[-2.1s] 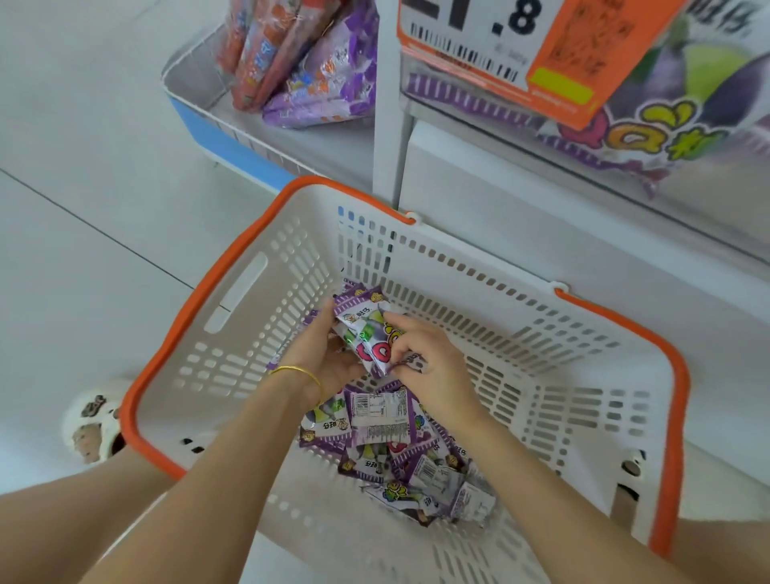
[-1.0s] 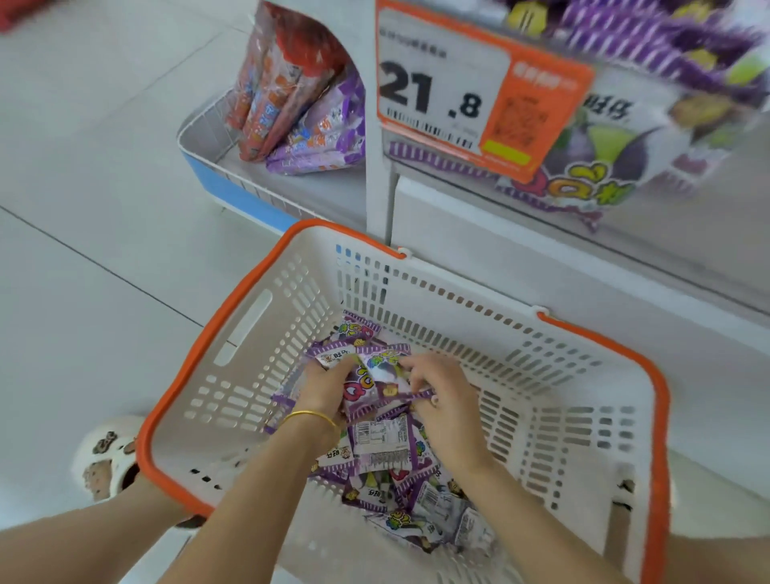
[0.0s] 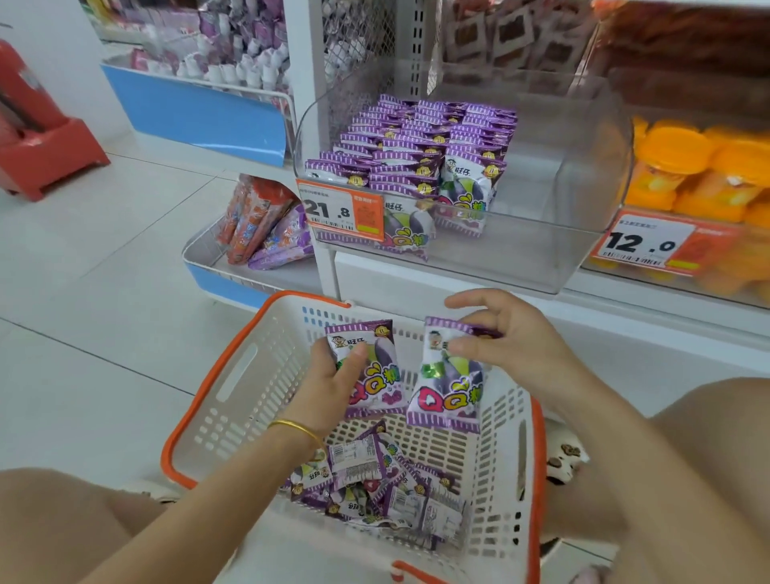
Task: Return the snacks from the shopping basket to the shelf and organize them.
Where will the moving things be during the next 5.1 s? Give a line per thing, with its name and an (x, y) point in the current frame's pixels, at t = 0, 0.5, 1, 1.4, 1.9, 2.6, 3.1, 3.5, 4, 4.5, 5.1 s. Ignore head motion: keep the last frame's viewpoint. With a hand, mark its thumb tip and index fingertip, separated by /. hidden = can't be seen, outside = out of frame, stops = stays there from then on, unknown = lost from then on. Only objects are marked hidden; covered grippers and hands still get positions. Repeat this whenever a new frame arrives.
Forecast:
purple QQ candy packet: (367, 367) (395, 368) (505, 160) (471, 194) hidden hidden hidden hidden hidden hidden hidden
purple QQ candy packet: (448, 374) (403, 352) (498, 148) (470, 203) (463, 228) (463, 228) (463, 228) (463, 228) (463, 228) hidden hidden
purple QQ candy packet: hidden hidden hidden hidden hidden (389, 453) (398, 437) (403, 372) (539, 145) (490, 221) (463, 228)
purple QQ candy packet: hidden hidden hidden hidden (301, 427) (319, 453) (322, 448) (394, 373) (562, 101) (490, 194) (474, 188)
left hand: (362, 342)/(354, 342) (398, 330)/(389, 326) (391, 238)/(368, 182) (376, 249)/(369, 183) (362, 262)/(362, 212) (337, 425)/(347, 404) (345, 422)/(349, 404) (394, 364)/(384, 352) (447, 147)/(445, 144) (451, 178)/(447, 179) (460, 158)/(453, 167)
right hand: (444, 348)/(441, 309) (402, 332)/(389, 337) (464, 168)/(474, 160) (443, 208)/(474, 210) (489, 147)/(515, 126) (385, 460)/(398, 431) (397, 436)/(410, 436) (398, 377)/(396, 363) (514, 153)/(561, 91) (493, 193)/(497, 182) (479, 196)/(505, 205)

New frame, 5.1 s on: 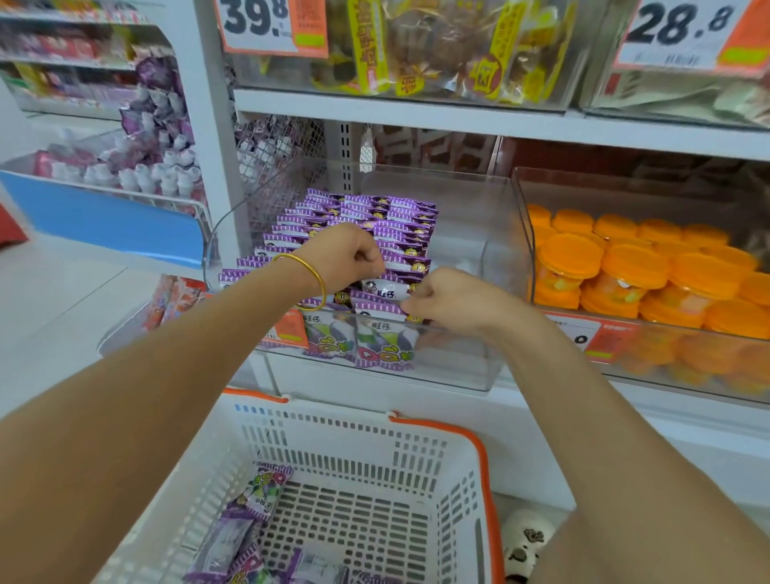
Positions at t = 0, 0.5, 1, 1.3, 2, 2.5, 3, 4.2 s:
purple QQ candy packet: (265, 488) (265, 488) (265, 488) (265, 488) (251, 500) (311, 497) (304, 490) (212, 562)
purple QQ candy packet: (221, 543) (221, 543) (221, 543) (221, 543) (226, 544) (243, 521) (267, 538) (206, 558)
left hand: (379, 263)/(374, 269) (362, 304)/(366, 299) (321, 316)/(359, 306) (243, 424)/(273, 404) (250, 539)/(222, 519) (244, 499)/(239, 519) (275, 500)/(273, 506) (202, 548)/(189, 567)
right hand: (399, 302)/(423, 315) (445, 283)/(428, 282) (408, 287)/(398, 282) (340, 385)/(329, 381) (274, 502)/(239, 476) (299, 485)/(303, 481) (293, 468)/(294, 472) (242, 538)/(250, 497)

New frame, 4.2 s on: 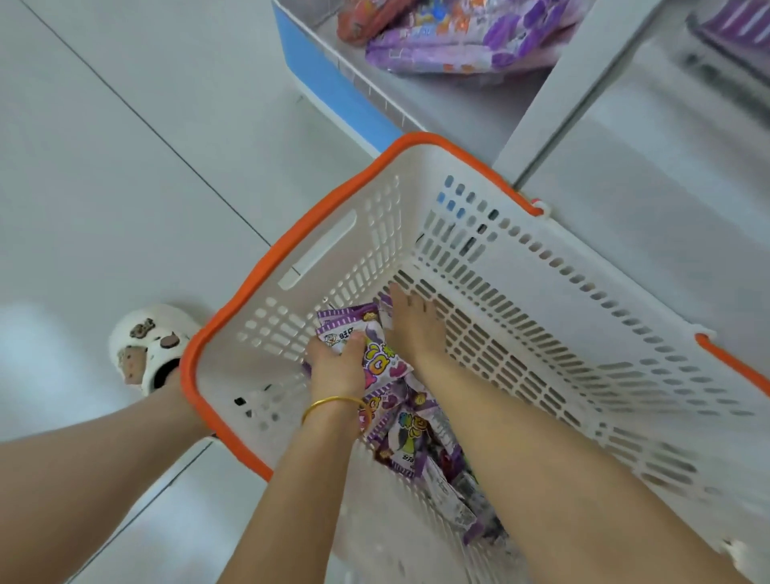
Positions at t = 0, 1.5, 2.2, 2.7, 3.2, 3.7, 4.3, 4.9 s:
purple QQ candy packet: (360, 347) (455, 370) (455, 388) (356, 338) (402, 328) outside hidden hidden
purple QQ candy packet: (354, 337) (458, 357) hidden hidden hidden hidden hidden hidden
purple QQ candy packet: (390, 318) (622, 480) (479, 402) (396, 349) (446, 348) outside hidden outside
purple QQ candy packet: hidden hidden hidden (448, 359) (529, 376) outside hidden outside
left hand: (355, 328)/(333, 332) (454, 329)/(435, 317) (509, 386)/(452, 351) (392, 328)/(360, 322) (445, 325)/(404, 311) outside unknown
right hand: (381, 326)/(399, 288) (630, 456)/(631, 413) (574, 330)/(546, 329) (450, 373)/(481, 334) (530, 383)/(559, 352) unknown

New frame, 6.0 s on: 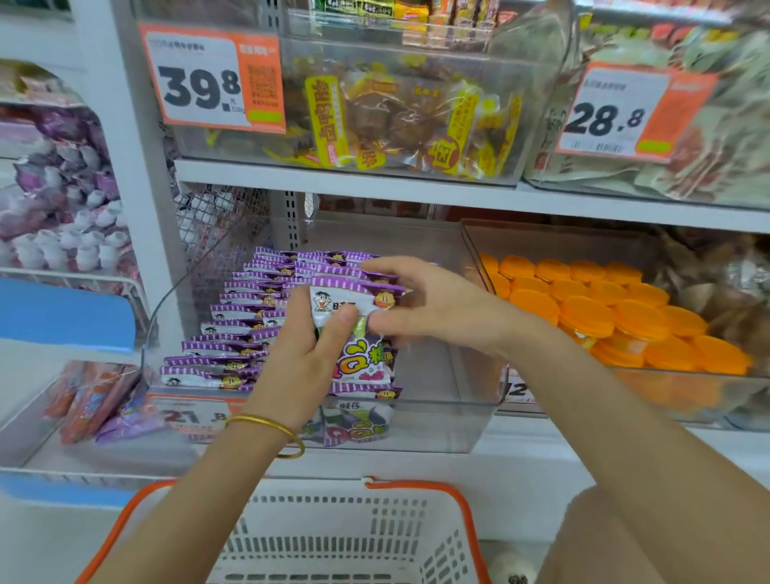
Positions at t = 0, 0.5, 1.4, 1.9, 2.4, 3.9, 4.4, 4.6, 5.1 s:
purple QQ candy packet: (354, 331) (429, 293) (414, 314) (414, 314) (414, 314) (414, 314) (414, 314) (414, 314) hidden
purple QQ candy packet: hidden hidden hidden outside outside outside outside outside (442, 314)
purple QQ candy packet: hidden hidden hidden outside outside outside outside outside (443, 312)
left hand: (352, 302)/(352, 292) (359, 332)/(337, 297) (328, 356)/(331, 332) outside/(301, 562) outside (294, 529)/(269, 527) (357, 542)/(329, 518) (372, 553)/(360, 555) (383, 347)/(359, 307)
right hand: (361, 318)/(354, 270) (435, 287)/(440, 262) (415, 353)/(396, 318) outside outside outside/(389, 561) (363, 569)/(372, 523) outside/(363, 493) (423, 314)/(435, 252)

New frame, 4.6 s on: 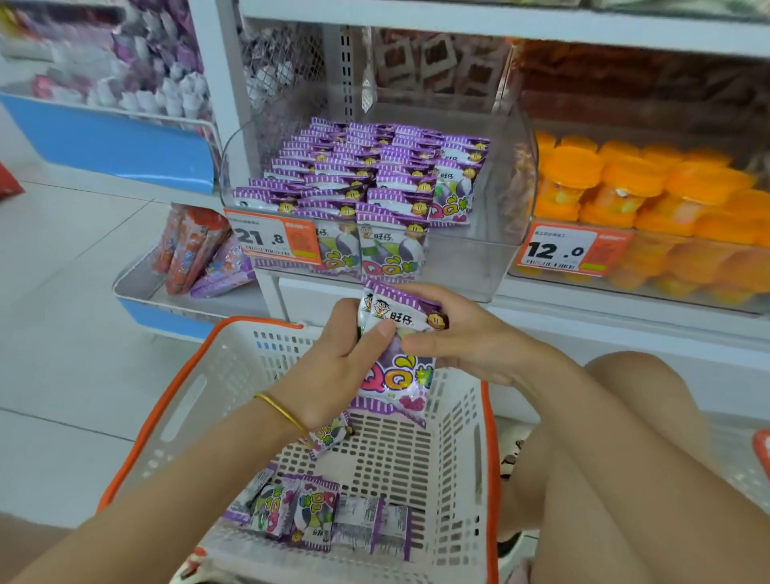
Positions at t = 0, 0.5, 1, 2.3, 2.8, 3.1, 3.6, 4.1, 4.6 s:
purple QQ candy packet: (398, 352) (475, 150) (459, 207) hidden hidden hidden (456, 222) stops
purple QQ candy packet: (387, 349) (472, 137) (457, 194) hidden hidden hidden hidden hidden hidden
purple QQ candy packet: (328, 434) (328, 434) (328, 434) (318, 426) (325, 441) (329, 421) (360, 404) (335, 399) (340, 413)
purple QQ candy packet: (250, 494) hidden hidden (250, 464) (251, 470) (284, 419) (308, 409) (278, 413) (259, 395)
left hand: (386, 318)/(379, 331) (416, 185)/(400, 156) (409, 194)/(401, 178) (263, 467)/(251, 445) (251, 479)/(251, 456) (279, 425)/(284, 418) (308, 405)/(303, 414) (275, 387)/(272, 395) (255, 380)/(262, 382)
right hand: (395, 346)/(385, 291) (458, 155)/(479, 101) (451, 193)/(460, 175) (326, 440)/(317, 414) (314, 446)/(330, 433) (323, 422)/(323, 413) (350, 413)/(351, 395) (330, 400)/(329, 390) (338, 420)/(341, 383)

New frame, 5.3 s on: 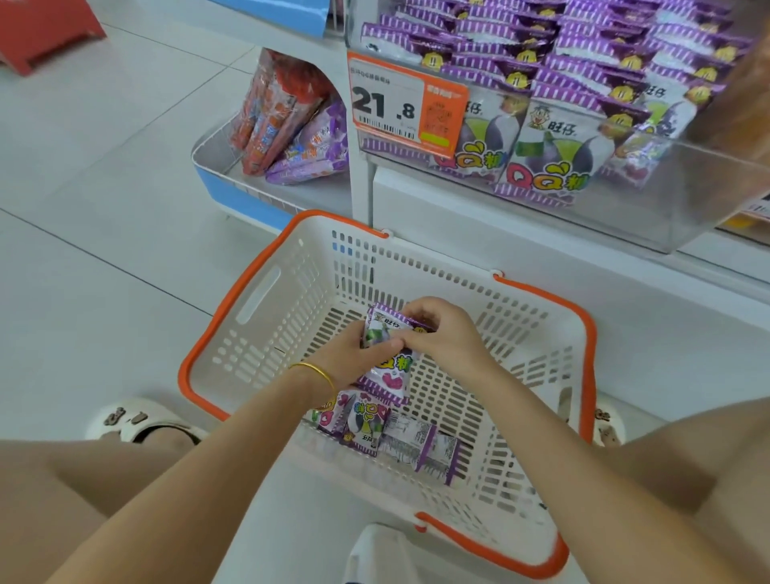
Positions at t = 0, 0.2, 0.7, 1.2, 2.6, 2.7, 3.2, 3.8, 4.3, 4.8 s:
purple QQ candy packet: (389, 355) (347, 347) (313, 346) (381, 313) (704, 104) (683, 110) (700, 103) hidden hidden hidden
purple QQ candy packet: (380, 350) (340, 343) (309, 342) (375, 306) (705, 95) (683, 101) (700, 93) hidden hidden hidden
purple QQ candy packet: (366, 423) (366, 423) (370, 418) (425, 333) (734, 103) (710, 110) (730, 100) (693, 158) hidden hidden
purple QQ candy packet: (407, 440) (407, 440) (407, 440) (407, 440) (407, 440) (407, 440) (407, 440) (407, 440) (398, 439) (409, 421)
left hand: (407, 336)/(387, 337) (362, 337)/(342, 338) (313, 331)/(315, 329) (390, 292)/(375, 294) (657, 51)/(632, 54) (651, 53)/(653, 31) (631, 53)/(632, 42) (468, 227)/(480, 217) (330, 394)/(343, 358) (343, 415)/(356, 385)
right hand: (391, 328)/(397, 314) (399, 348)/(399, 339) (370, 417)/(379, 392) (427, 330)/(433, 325) (655, 132)/(708, 61) (644, 148)/(685, 88) (704, 84)/outside (533, 233)/(541, 235) (407, 434)/(425, 436) (416, 417)/(421, 416)

